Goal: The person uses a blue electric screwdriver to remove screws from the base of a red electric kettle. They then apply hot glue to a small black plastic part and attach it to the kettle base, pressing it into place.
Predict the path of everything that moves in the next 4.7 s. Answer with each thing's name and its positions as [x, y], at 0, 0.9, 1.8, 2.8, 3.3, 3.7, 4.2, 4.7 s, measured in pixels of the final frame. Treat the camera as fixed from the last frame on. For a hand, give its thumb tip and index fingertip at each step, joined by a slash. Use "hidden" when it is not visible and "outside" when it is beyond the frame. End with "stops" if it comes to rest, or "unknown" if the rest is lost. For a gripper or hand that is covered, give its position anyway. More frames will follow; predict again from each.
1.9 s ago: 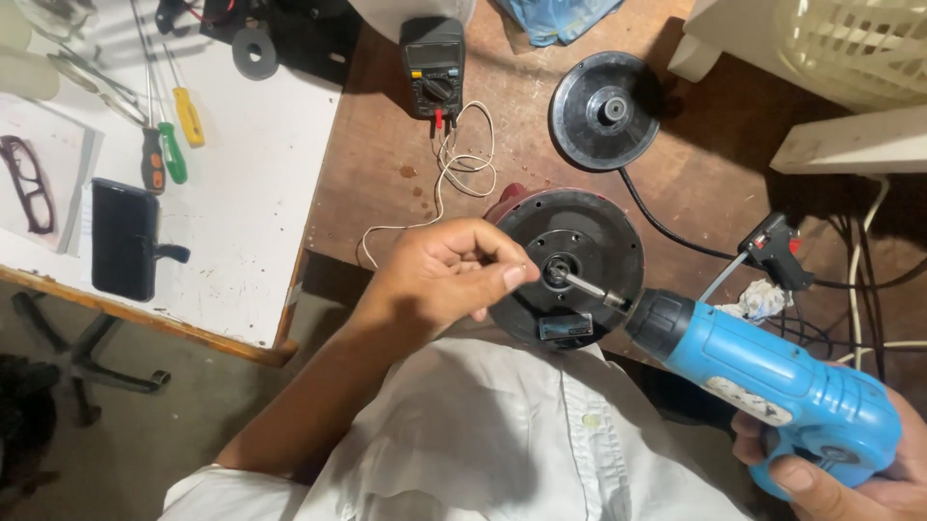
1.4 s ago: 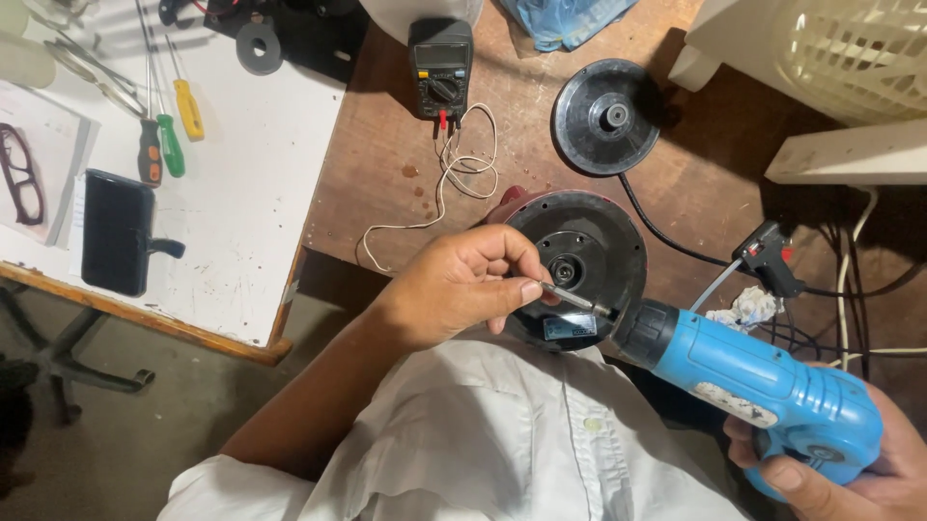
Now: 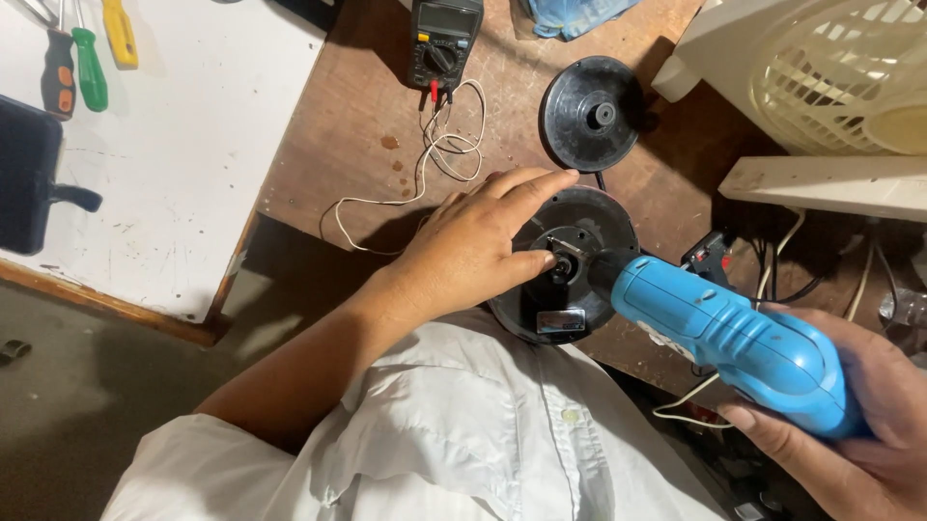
blue electric screwdriver: [717, 330] [711, 302] [700, 296] [797, 284] [738, 299] [727, 299] [733, 286] [728, 294]
right hand: [729, 415]/[776, 314] [724, 387]/[765, 267] [718, 376]/[750, 251] [821, 379]/[888, 249] [750, 385]/[801, 271] [765, 374]/[769, 261] [767, 360]/[777, 251] [756, 365]/[777, 247]

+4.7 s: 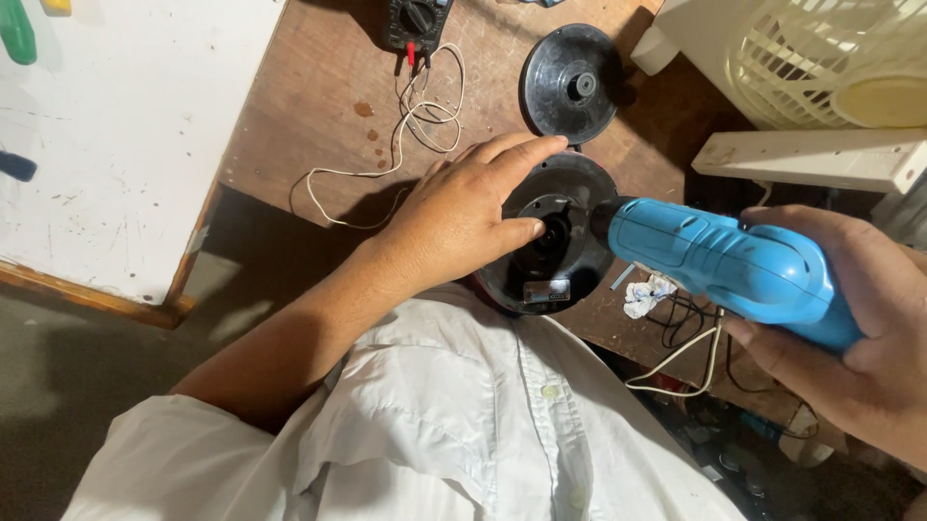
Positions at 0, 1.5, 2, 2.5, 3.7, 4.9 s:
blue electric screwdriver: [713, 258] [722, 250] [716, 248] [701, 255] [713, 259] [737, 262]
right hand: [739, 326]/[761, 209] [775, 320]/[797, 196] [772, 319]/[801, 196] [739, 308]/[747, 207] [740, 320]/[763, 218] [757, 361]/[747, 318]

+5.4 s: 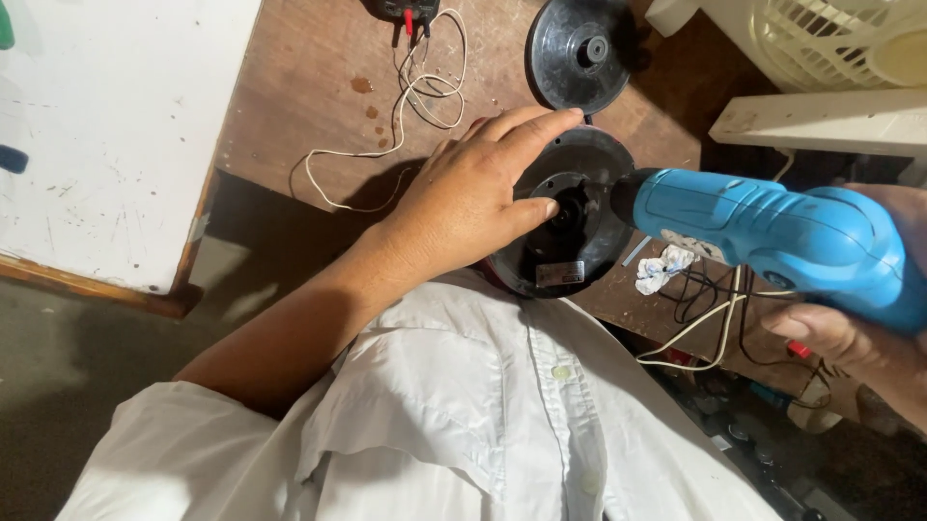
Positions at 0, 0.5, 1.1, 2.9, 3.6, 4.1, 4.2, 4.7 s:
blue electric screwdriver: [760, 232] [759, 233] [756, 235] [843, 238] [725, 247] [725, 243] [747, 245] [729, 236]
red electric kettle with black bottom: [562, 211] [561, 211] [562, 212] [559, 211] [520, 195] stops
left hand: [546, 207]/[580, 114] [546, 207]/[578, 114] [547, 208]/[579, 115] [553, 206]/[580, 106] [554, 155]/[549, 117] [553, 150]/[527, 106] [554, 152]/[526, 105] [737, 357]/[721, 334]
right hand: [762, 305]/[764, 236] [750, 313]/[763, 236] [742, 316]/[768, 239] [882, 309]/[840, 314] [731, 273]/[708, 268] [715, 282]/[713, 291] [732, 283]/[728, 290] [704, 247]/[745, 223]

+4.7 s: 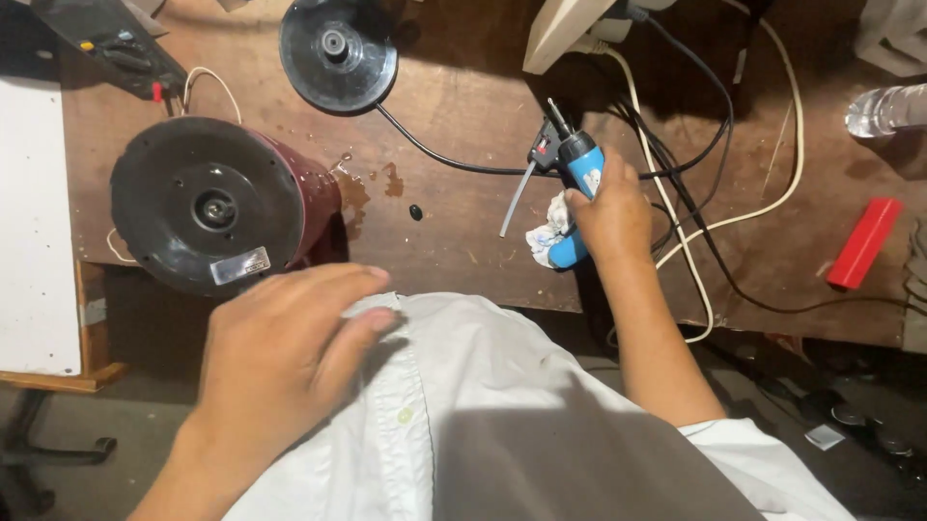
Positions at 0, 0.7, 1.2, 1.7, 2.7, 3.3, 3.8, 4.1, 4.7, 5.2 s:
blue electric screwdriver: [582, 177] [655, 178] [674, 195] stops
black hot glue gun: [546, 148] [546, 148] [531, 172] [565, 195] [597, 212] [597, 217] [597, 217] [597, 217] [577, 140] [587, 211]
small black plastic part: [416, 211] hidden hidden [448, 185] [530, 207] [530, 212] [529, 211] [528, 214] [506, 214] [504, 219]
left hand: [380, 306]/[376, 285] [421, 221]/[422, 220] [399, 193]/[405, 197] [455, 194]/[449, 187] [522, 211]/[531, 193] [528, 216]/[532, 195] [524, 217]/[530, 198] [522, 219]/[529, 200] [496, 216]/[508, 198] [497, 219]/[506, 202]
right hand: [570, 197]/[608, 156] [634, 196]/[664, 167] [539, 211]/[547, 160] [557, 224]/[546, 224] [584, 235]/[601, 249] [580, 237]/[596, 262] [582, 234]/[597, 262] [578, 236]/[597, 262] [587, 170]/[603, 152] [581, 240]/[599, 260]

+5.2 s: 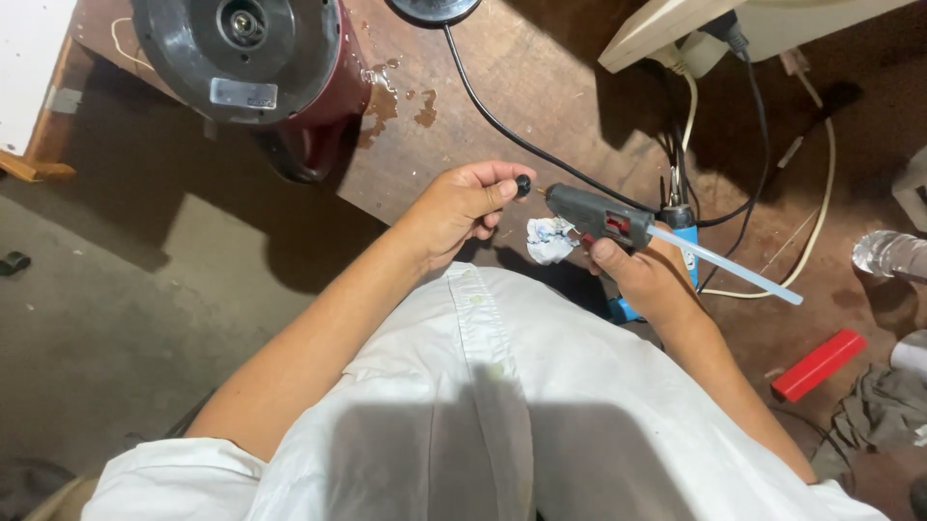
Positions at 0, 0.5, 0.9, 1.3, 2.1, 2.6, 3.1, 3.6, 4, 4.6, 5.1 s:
black hot glue gun: [600, 216] [599, 215] [622, 181] [596, 154] stops
small black plastic part: [521, 185] [531, 192] [519, 182] [494, 172] [450, 174] [432, 164] [418, 150] [432, 123] [465, 101] [480, 99] [489, 49]
crumpled white tissue with blue stains: [550, 239] [550, 239] [550, 239] [550, 239] [550, 239] [550, 239] [570, 231] [478, 91] [481, 144] [511, 46] [489, 108]
left hand: [515, 183]/[529, 173] [523, 193]/[535, 179] [512, 182]/[526, 168] [485, 172]/[501, 163] [440, 165]/[457, 169] [422, 159]/[440, 158] [405, 151]/[425, 149] [420, 123]/[438, 122] [459, 102]/[464, 99] [476, 93]/[478, 91] [467, 40]/[479, 45]
right hand: [586, 234]/[591, 265] [588, 232]/[598, 263] [601, 210]/[629, 207] [594, 194]/[635, 154] [457, 179]/[480, 167] [441, 174]/[472, 134] [574, 245]/[587, 249] [460, 136]/[475, 129] [478, 165]/[464, 141] [498, 106]/[527, 111] [537, 101]/[483, 80]

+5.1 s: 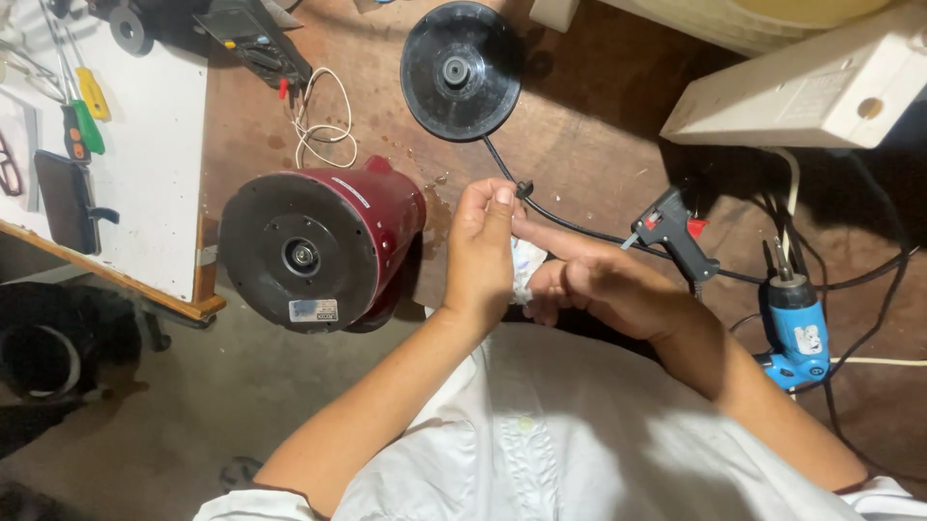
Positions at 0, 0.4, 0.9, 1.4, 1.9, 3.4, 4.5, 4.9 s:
small black plastic part: [523, 188] [511, 192] [528, 215] [537, 215] [533, 258] [517, 309] [414, 240] [408, 242]
crumpled white tissue with blue stains: [526, 268] [523, 264] [516, 287] [504, 301] hidden [488, 388] hidden hidden
left hand: [498, 188]/[512, 185] [503, 199]/[512, 196] [513, 216]/[521, 214] [522, 249]/[517, 237] [535, 271]/[535, 245] [512, 291]/[518, 307] [190, 174]/[160, 154] [225, 177]/[207, 154]
right hand: [572, 269]/[521, 223] [570, 257]/[559, 235] [547, 236]/[537, 210] [542, 224]/[541, 195] [541, 268]/[545, 221] [519, 309]/[512, 299] [422, 247]/[438, 188] [421, 247]/[434, 199]

